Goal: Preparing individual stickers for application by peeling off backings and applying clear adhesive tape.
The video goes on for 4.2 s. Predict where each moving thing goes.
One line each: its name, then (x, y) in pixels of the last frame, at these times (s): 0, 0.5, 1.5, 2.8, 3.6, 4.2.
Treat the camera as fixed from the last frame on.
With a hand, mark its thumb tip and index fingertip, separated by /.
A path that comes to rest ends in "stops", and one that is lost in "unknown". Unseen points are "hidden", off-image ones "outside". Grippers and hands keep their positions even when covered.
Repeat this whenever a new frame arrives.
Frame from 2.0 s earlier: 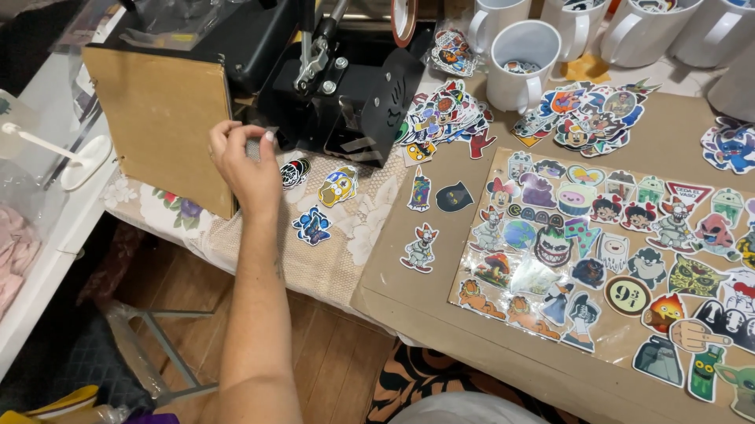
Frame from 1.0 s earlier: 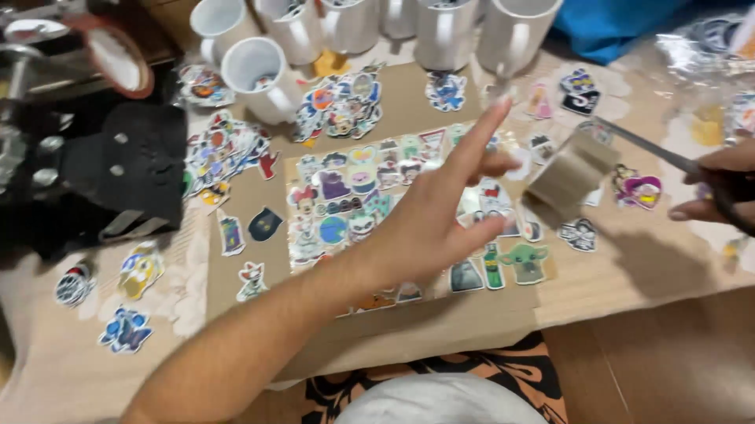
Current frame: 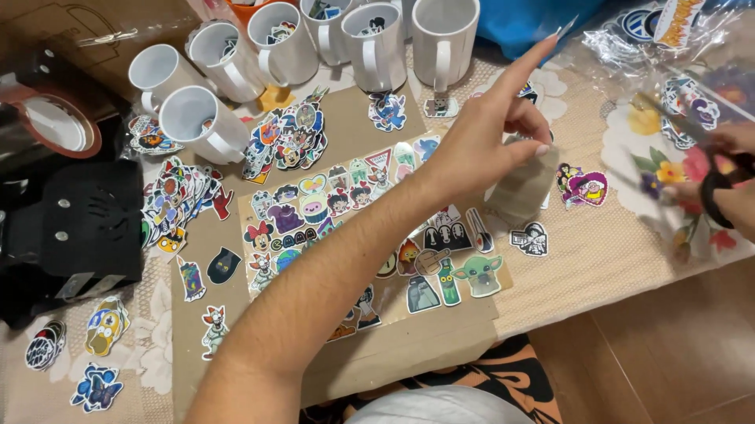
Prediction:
roll of clear packing tape: (523, 184) (520, 187) (509, 189) (594, 104) (356, 248) (356, 248)
black-handled scissors: (698, 159) (663, 166) (685, 187) (685, 187) hidden hidden
small strip of clear tape: (564, 28) (552, 37) (536, 36) (502, 95) (327, 345) hidden
left hand: (542, 149)/(551, 39) (542, 143)/(540, 45) (541, 142)/(528, 44) (458, 143)/(500, 99) (287, 379)/(315, 365) (238, 341)/(221, 306)
right hand: (666, 185)/(702, 137) (619, 149)/(633, 151) (558, 140)/(576, 142) (566, 142)/(585, 151) (349, 341)/(340, 325) (379, 357)/(381, 347)

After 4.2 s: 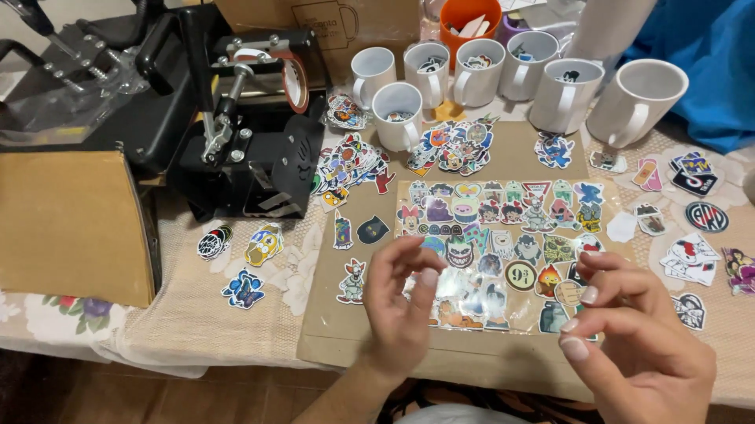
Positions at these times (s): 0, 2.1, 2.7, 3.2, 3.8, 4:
black-handled scissors: hidden hidden (633, 365) (632, 366) (631, 364) (620, 349)
small strip of clear tape: hidden (604, 299) (608, 297) (605, 290) (604, 286) (589, 291)
left hand: (439, 279)/(429, 248) (582, 290)/(572, 285) (580, 297)/(575, 294) (577, 289)/(571, 284) (583, 287)/(575, 283) (569, 290)/(561, 289)

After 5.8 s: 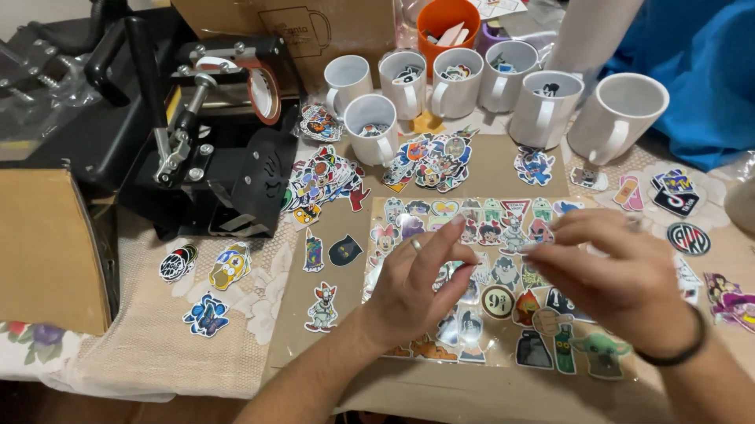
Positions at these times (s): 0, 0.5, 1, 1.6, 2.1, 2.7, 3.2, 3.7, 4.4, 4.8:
small strip of clear tape: (478, 261) (465, 261) (465, 261) (458, 266) (453, 286) (453, 282) (442, 287) (442, 292) (519, 259) (602, 271)
left hand: (468, 263)/(458, 226) (459, 270)/(459, 258) (459, 264)/(453, 255) (420, 313)/(426, 302) (436, 328)/(434, 333) (445, 285)/(410, 245) (437, 288)/(410, 213) (437, 293)/(426, 230) (402, 249)/(413, 227) (404, 259)/(409, 228)
right hand: (532, 262)/(534, 251) (477, 277)/(477, 268) (476, 274)/(477, 263) (472, 273)/(469, 277) (462, 288)/(463, 299) (459, 287)/(457, 291) (449, 291)/(449, 289) (461, 303)/(451, 291) (578, 232)/(524, 260) (674, 243)/(605, 269)

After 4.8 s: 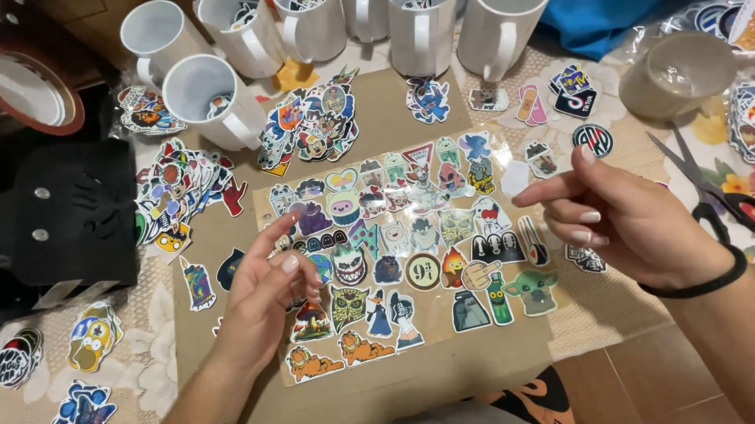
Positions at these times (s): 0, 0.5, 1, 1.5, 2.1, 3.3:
small strip of clear tape: (516, 201) (529, 180) (496, 132) (452, 157) (366, 194) (357, 262)
sticker with white backing: (514, 179) (514, 179) (518, 179) (469, 216) (371, 265) (345, 263)
left hand: (297, 262)/(299, 216) (302, 260)/(296, 211) (303, 260)/(293, 209) (329, 277)/(290, 204) (354, 263)/(317, 204) (339, 261)/(301, 210)
right hand: (579, 152)/(519, 198) (547, 204)/(536, 180) (531, 184)/(495, 134) (481, 246)/(447, 163) (388, 280)/(371, 197) (369, 281)/(359, 259)

